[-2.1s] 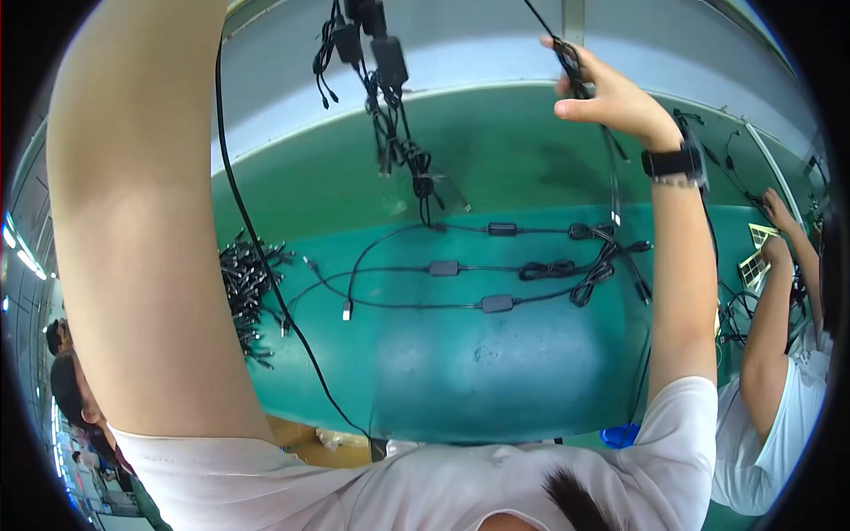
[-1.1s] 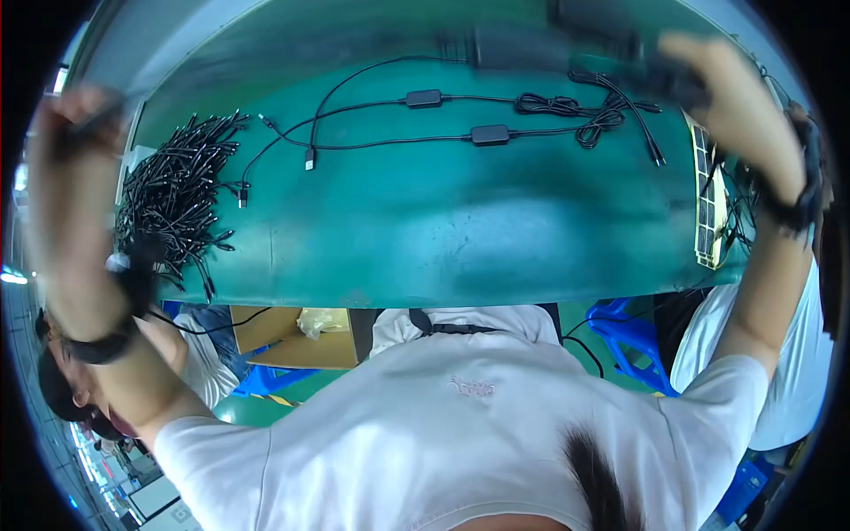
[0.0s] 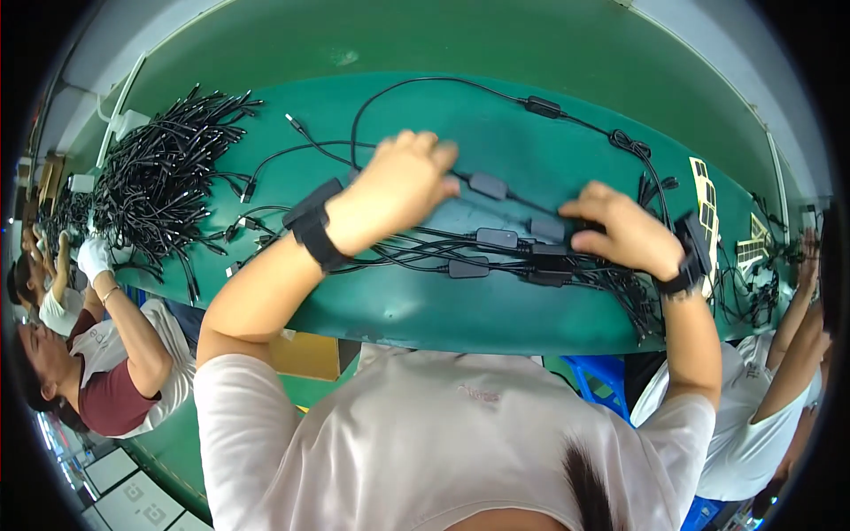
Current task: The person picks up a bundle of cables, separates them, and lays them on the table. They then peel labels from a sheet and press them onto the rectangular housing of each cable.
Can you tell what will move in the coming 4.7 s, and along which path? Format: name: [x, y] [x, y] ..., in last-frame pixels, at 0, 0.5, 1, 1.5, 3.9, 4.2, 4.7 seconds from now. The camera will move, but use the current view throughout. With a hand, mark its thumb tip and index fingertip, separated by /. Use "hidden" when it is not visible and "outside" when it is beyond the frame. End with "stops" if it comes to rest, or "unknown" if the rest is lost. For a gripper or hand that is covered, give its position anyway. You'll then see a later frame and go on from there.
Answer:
black cable with rectangular housing: [542, 106] [546, 112] [586, 61] [551, 103] stops
black cable with rectangular housing: [487, 186] [490, 249] stops
black cable with rectangular housing: [547, 228] [557, 267] stops
yellow sheet of black labels: [705, 219] [705, 219] [705, 219] [705, 219] [747, 201] [466, 152] [426, 189]
left hand: [451, 180]/[452, 144] [369, 151]/[350, 145] [317, 17]/[316, 16] [360, 121]/[369, 92] [526, 218]/[523, 132] [456, 115]/[475, 99] [464, 274]/[487, 268]
right hand: [582, 244]/[568, 209] [640, 150]/[637, 121] [680, 112]/[673, 95] [637, 150]/[640, 133] [735, 228]/[737, 241] [554, 242]/[581, 176] [547, 191]/[561, 147]

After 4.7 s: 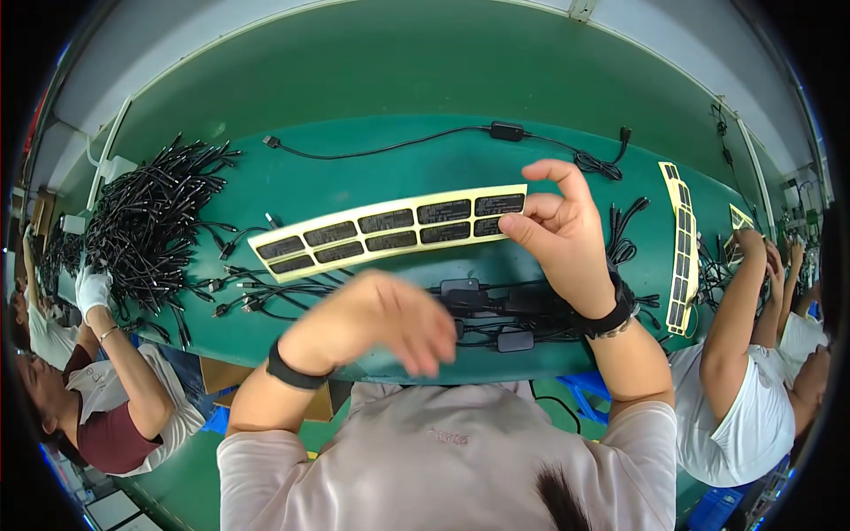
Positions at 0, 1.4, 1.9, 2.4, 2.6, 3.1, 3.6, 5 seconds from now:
yellow sheet of black labels: [388, 231] [475, 259] [484, 264] [483, 269] [479, 267] [477, 265] [445, 249] [482, 253]
black printed label sticker: hidden hidden hidden hidden [498, 217] hidden hidden [538, 177]
black printed label sticker: hidden hidden hidden hidden [494, 248] [492, 246] [485, 225] [493, 239]
left hand: [428, 309]/[453, 302] [487, 219]/[482, 230] [493, 223]/[485, 231] [492, 223]/[485, 232] [486, 218]/[486, 232] [480, 210]/[482, 230] [466, 184]/[477, 204] [492, 225]/[475, 229]
right hand: [506, 220]/[516, 174] [504, 222]/[506, 206] [514, 228]/[508, 211] [512, 225]/[510, 212] [508, 223]/[508, 207] [502, 223]/[502, 210] [550, 212]/[564, 184] [509, 231]/[548, 179]

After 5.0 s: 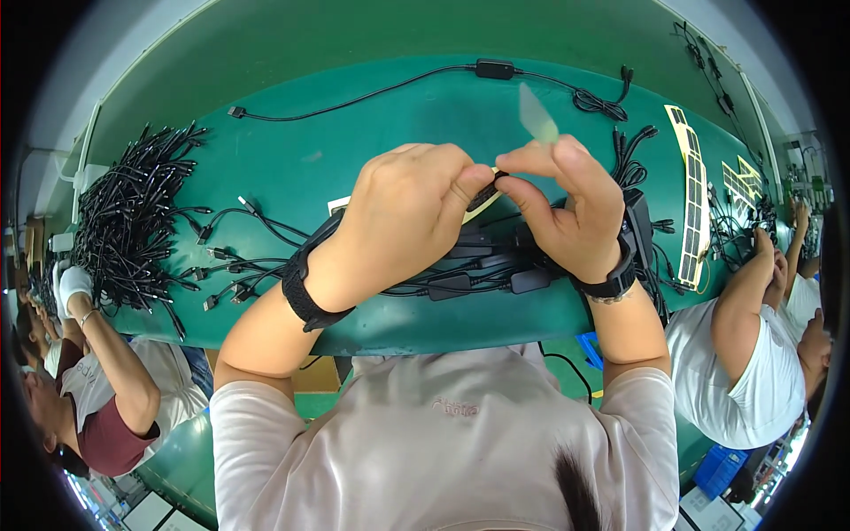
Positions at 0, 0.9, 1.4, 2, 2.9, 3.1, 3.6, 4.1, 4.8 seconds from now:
black cable with rectangular housing: hidden [539, 243] [531, 190] [514, 197] [522, 239] stops
yellow sheet of black labels: [475, 206] [393, 197] [516, 287] [498, 244] [370, 241] [365, 241] [362, 245] [493, 275] [492, 275]
black printed label sticker: [537, 114] [745, 84] [653, 51] [608, 30] [556, 65] [557, 66] [515, 75] [532, 78] [517, 74]
black printed label sticker: [486, 190] [617, 155] [532, 131] [557, 162] [566, 162] stops
left hand: [484, 173]/[465, 179] [415, 138]/[419, 163] [506, 262]/[516, 198] [511, 225]/[501, 181] [483, 250]/[516, 224] [485, 256]/[514, 223] [487, 263]/[508, 223] stops
right hand: [505, 180]/[551, 115] [626, 180]/[729, 96] [563, 191]/[639, 70] [563, 143]/[614, 54] [577, 162]/[562, 82] [581, 158]/[557, 84] [581, 149]/[531, 90] [582, 152]/[537, 93] [577, 148]/[524, 90]

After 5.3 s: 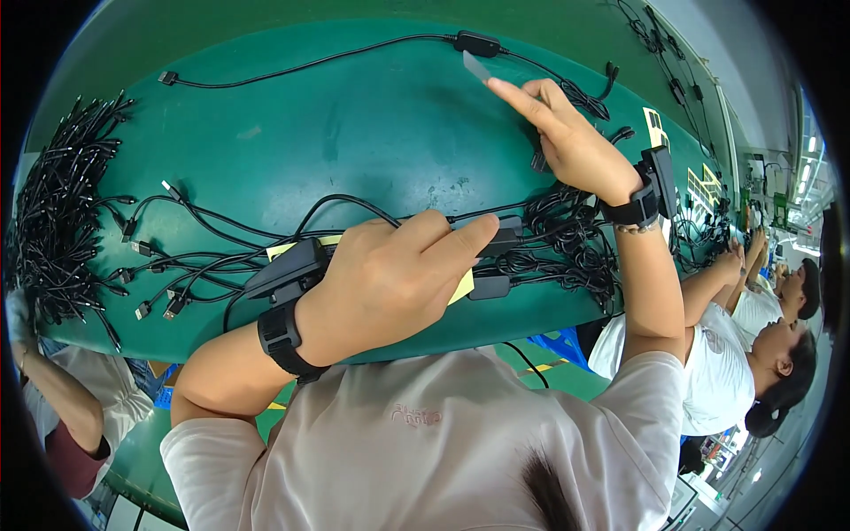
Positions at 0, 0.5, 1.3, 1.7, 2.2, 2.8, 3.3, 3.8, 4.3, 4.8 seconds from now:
black cable with rectangular housing: [495, 240] [494, 243] [472, 237] [463, 228] [468, 218] [469, 229] [458, 232] [456, 238] [479, 220] [476, 231]
yellow sheet of black labels: [460, 285] [461, 289] [440, 287] [435, 287] [436, 272] [421, 292] [402, 295] [408, 305] [423, 293] [449, 289]
black printed label sticker: [477, 66] [526, 59] [656, 60] [626, 73] [625, 85] [592, 103] [643, 98] [610, 29] [690, 144] [594, 144]
black printed label sticker: [539, 159] [540, 164] [483, 194] [525, 168] [525, 171] [470, 153] [475, 185] [496, 187] [542, 154] [497, 251]
left hand: [456, 262]/[484, 222] [462, 268]/[484, 227] [460, 208]/[447, 210] [465, 232]/[457, 177] [459, 246]/[450, 197] [465, 206]/[463, 186] [456, 214]/[453, 209] [457, 254]/[453, 215] [462, 249]/[457, 199] [461, 255]/[461, 207]
right hand: [554, 137]/[495, 83] [570, 150]/[520, 84] [545, 201]/[645, 85] [542, 177]/[613, 92] [558, 185]/[611, 109] [518, 222]/[576, 127] [510, 218]/[621, 118] [522, 193]/[592, 61] [526, 227]/[664, 154] [528, 245]/[591, 161]

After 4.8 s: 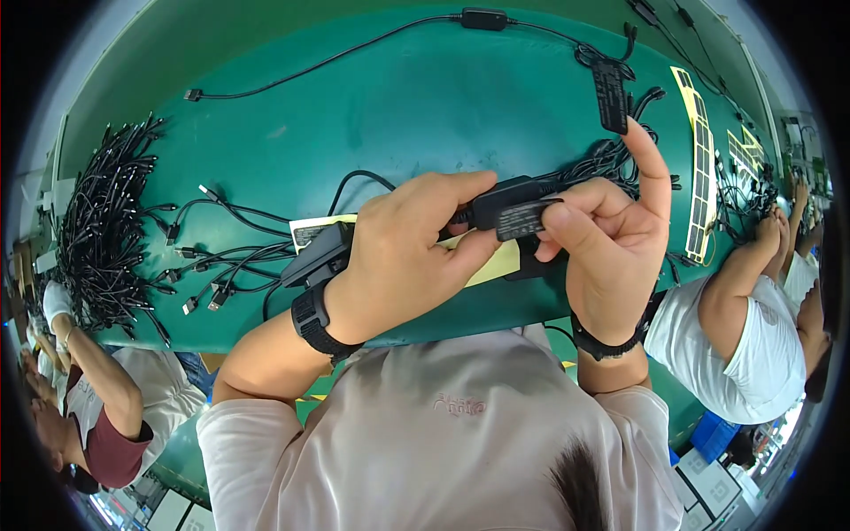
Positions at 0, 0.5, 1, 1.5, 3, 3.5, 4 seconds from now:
black printed label sticker: [611, 97] [602, 92] [596, 83] [588, 81] [690, 205] [591, 84] [581, 85]
black printed label sticker: [526, 219] [513, 210] [509, 203] [505, 202] [519, 222] [504, 201] [503, 200]
right hand: [555, 209]/[614, 117] [536, 201]/[603, 110] [534, 190]/[601, 105] [531, 190]/[594, 103] [535, 241]/[590, 182] [531, 190]/[594, 104] [530, 192]/[589, 104]

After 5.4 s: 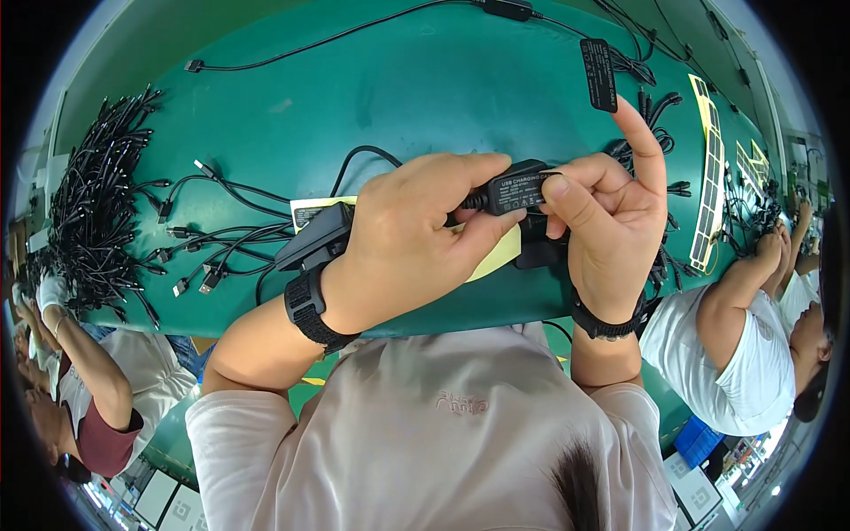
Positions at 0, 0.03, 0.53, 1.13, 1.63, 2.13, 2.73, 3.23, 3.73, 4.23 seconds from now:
black cable with rectangular housing: [517, 186] [516, 186] [515, 185] [513, 184] [502, 179] [504, 173] [545, 66] [541, 66] [538, 67] [539, 76]
yellow sheet of black labels: [494, 255] [494, 255] [494, 254] [493, 252] [484, 254] [459, 266] [315, 240] [205, 421] [230, 154] outside
black printed label sticker: [599, 74] [598, 74] [596, 81] [587, 88] [620, 32] [638, 15] hidden outside outside outside
black printed label sticker: [521, 190] [520, 190] [519, 190] [515, 188] [502, 180] [508, 170] [546, 68] [541, 67] [538, 67] [539, 76]
left hand: [507, 214]/[500, 160] [507, 213]/[501, 159] [509, 213]/[502, 158] [506, 211]/[501, 159] [504, 207]/[497, 153] [507, 180]/[502, 154] [348, 146]/[335, 117] [113, 219]/[147, 254] [256, 93]/[261, 56] outside
right hand: [548, 184]/[601, 98] [548, 184]/[600, 98] [548, 184]/[601, 101] [534, 193]/[611, 113] [538, 193]/[620, 73] [570, 148]/[617, 74] unknown

